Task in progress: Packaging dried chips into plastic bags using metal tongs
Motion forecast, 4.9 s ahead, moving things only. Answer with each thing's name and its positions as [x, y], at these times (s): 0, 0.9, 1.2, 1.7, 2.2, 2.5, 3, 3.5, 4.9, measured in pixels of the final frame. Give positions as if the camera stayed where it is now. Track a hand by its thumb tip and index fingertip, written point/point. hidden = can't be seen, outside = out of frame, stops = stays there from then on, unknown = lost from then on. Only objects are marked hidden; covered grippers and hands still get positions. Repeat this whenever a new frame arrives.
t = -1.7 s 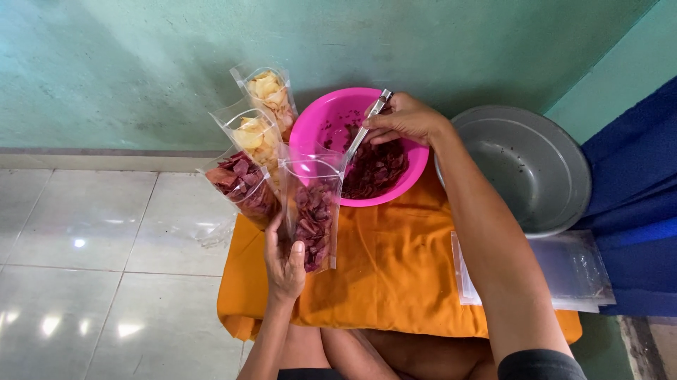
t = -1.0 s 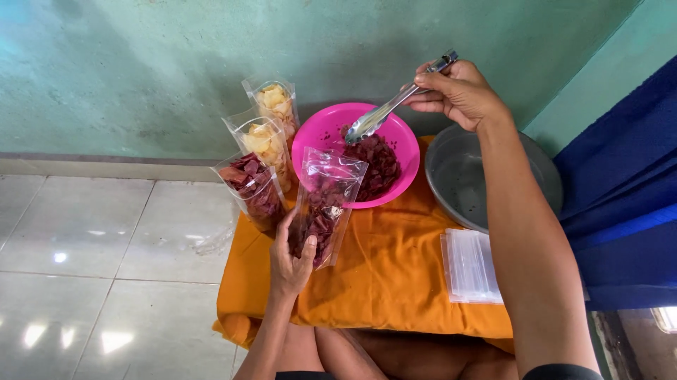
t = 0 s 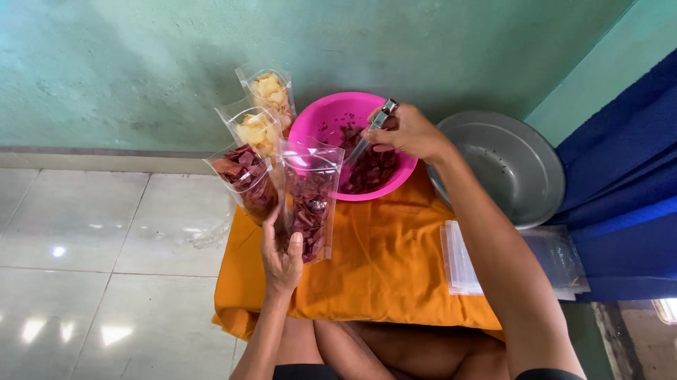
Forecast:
metal tongs: [369, 134] [368, 118] [358, 124] [376, 145] [361, 162] [356, 154] [360, 164] [354, 160] [396, 160]
clear pouch partly filled with purple chips: [310, 204] [301, 208] [304, 206] [306, 204] [315, 212] [299, 228] [281, 233] [307, 243] [320, 217]
left hand: [295, 235]/[281, 205] [293, 236]/[278, 210] [295, 236]/[282, 207] [294, 237]/[281, 206] [299, 246]/[285, 212] [281, 260]/[268, 224] [265, 270]/[250, 234] [286, 276]/[274, 241] [302, 251]/[290, 218]
right hand: [365, 137]/[366, 121] [368, 110]/[377, 110] [359, 117]/[369, 112] [380, 143]/[389, 129] [375, 158]/[374, 153] [370, 154]/[371, 146] [368, 161]/[361, 161] [359, 176]/[364, 155] [430, 165]/[423, 169]

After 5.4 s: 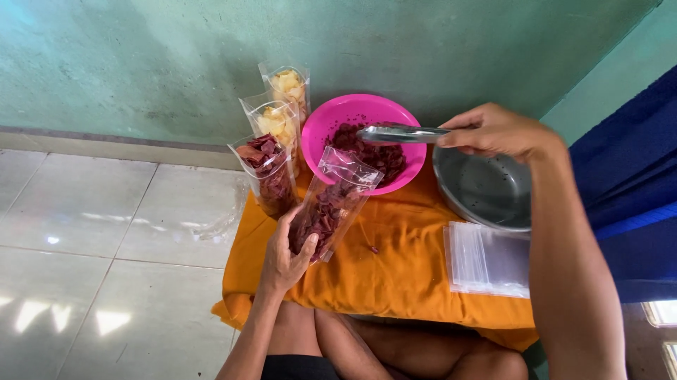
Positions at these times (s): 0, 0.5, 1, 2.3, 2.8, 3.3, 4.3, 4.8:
metal tongs: [407, 134] [382, 167] [387, 169] stops
clear pouch partly filled with purple chips: [332, 205] [323, 201] [324, 203] [351, 208] stops
left hand: [313, 235]/[302, 207] [309, 234]/[294, 207] [312, 236]/[295, 212] [357, 247]/[332, 207] [354, 252]/[319, 197] [316, 218]/[322, 220] [320, 230]/[324, 214] [327, 228]/[330, 227]
right hand: [439, 143]/[434, 146] [387, 184]/[388, 162] [386, 194]/[386, 191] [390, 226]/[386, 221] [393, 224]/[388, 219] [389, 230]/[382, 225] [415, 233]/[404, 225] [405, 233]/[405, 241]

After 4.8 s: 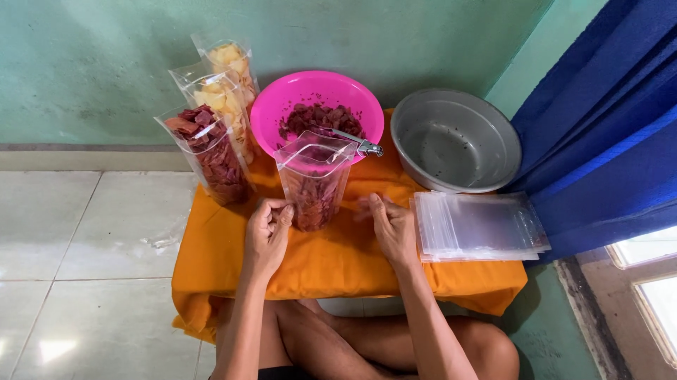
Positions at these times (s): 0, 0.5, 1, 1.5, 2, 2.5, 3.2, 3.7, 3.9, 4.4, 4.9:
metal tongs: [350, 141] [350, 141] [350, 141] [350, 141] [350, 141] [350, 141] [350, 141] [337, 114] [327, 101] [362, 108] [379, 95]
clear pouch partly filled with purple chips: [314, 184] [314, 184] [321, 187] [344, 197] [381, 178] [369, 178] [314, 164] [282, 158] stops
left hand: [287, 208]/[291, 208] [288, 209]/[289, 209] [297, 208]/[300, 209] [319, 204]/[321, 207] [299, 198]/[314, 213] [297, 198]/[288, 164] [320, 199]/[294, 165] [288, 179]/[266, 156] [290, 181]/[268, 156] [270, 181]/[259, 151] [262, 181]/[252, 147]
right hand: [371, 204]/[371, 212] [375, 200]/[405, 170] [376, 203]/[377, 174] [358, 217]/[368, 174] [373, 202]/[399, 172] [361, 200]/[364, 188] [351, 186]/[348, 186] [337, 111]/[350, 91] [316, 111]/[324, 91] [365, 91]/[379, 99] [379, 84]/[395, 86]

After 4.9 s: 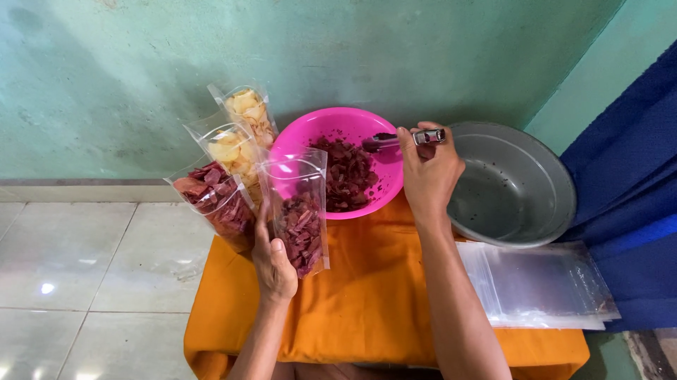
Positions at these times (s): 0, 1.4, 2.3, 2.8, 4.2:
metal tongs: [402, 140] [382, 143] [383, 147] [407, 117] [412, 101]
left hand: [273, 240]/[265, 200] [283, 239]/[270, 203] [272, 239]/[266, 208] [272, 240]/[269, 211] [270, 238]/[276, 217]
right hand: [402, 129]/[420, 128] [434, 120]/[421, 128] [387, 136]/[403, 139] [448, 83]/[449, 104] [453, 67]/[455, 83]

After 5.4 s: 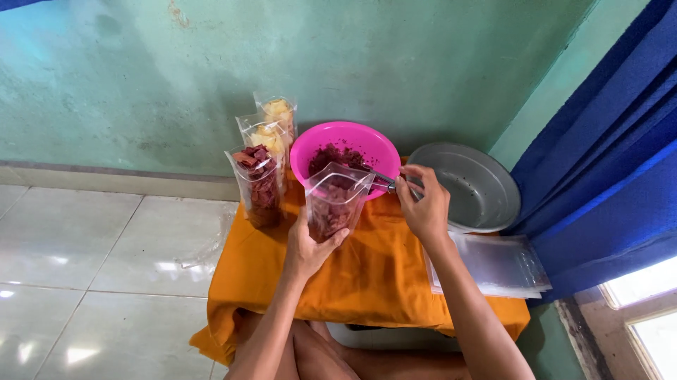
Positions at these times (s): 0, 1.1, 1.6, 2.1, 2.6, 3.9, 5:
metal tongs: [381, 179] [366, 176] [366, 176] [366, 176] [366, 176] [366, 176] [367, 144]
clear pouch partly filled with purple chips: [334, 204] [364, 211] [367, 211] [367, 211] [396, 201] [404, 203] [313, 196]
left hand: [348, 232]/[320, 198] [362, 241]/[345, 213] [341, 232]/[341, 228] [342, 232]/[341, 228] [336, 232]/[339, 224] [347, 239]/[340, 213] [318, 224]/[299, 203]
right hand: [399, 179]/[405, 169] [397, 242]/[397, 229] [394, 241]/[395, 232] [381, 231]/[381, 229] [404, 223]/[405, 229] [413, 227]/[412, 232] [366, 142]/[379, 125]

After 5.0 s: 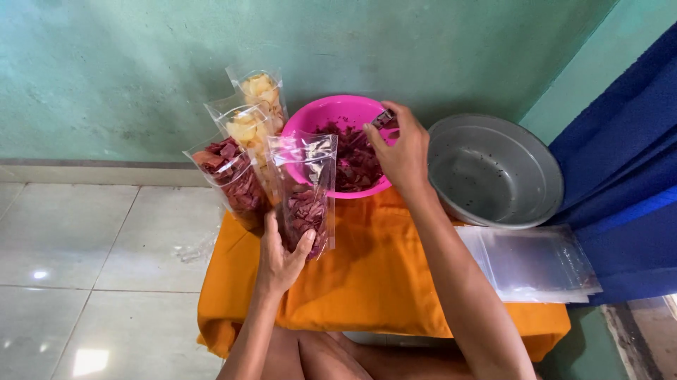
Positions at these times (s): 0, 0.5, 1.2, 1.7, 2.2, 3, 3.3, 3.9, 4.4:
metal tongs: [368, 129] [374, 146] [410, 116] [388, 127] [378, 152] [391, 138] [408, 129] [400, 135] [413, 132]
left hand: [313, 230]/[290, 203] [312, 229]/[289, 195] [312, 232]/[283, 188] [312, 230]/[285, 189] [302, 230]/[275, 195] [300, 226]/[272, 192] stops
right hand: [367, 125]/[383, 102] [374, 140]/[388, 130] [447, 111]/[448, 117] [425, 117]/[428, 118] [376, 150]/[392, 132] [391, 137]/[406, 124] [421, 123]/[434, 118] [408, 128]/[426, 121] [422, 125]/[442, 120]

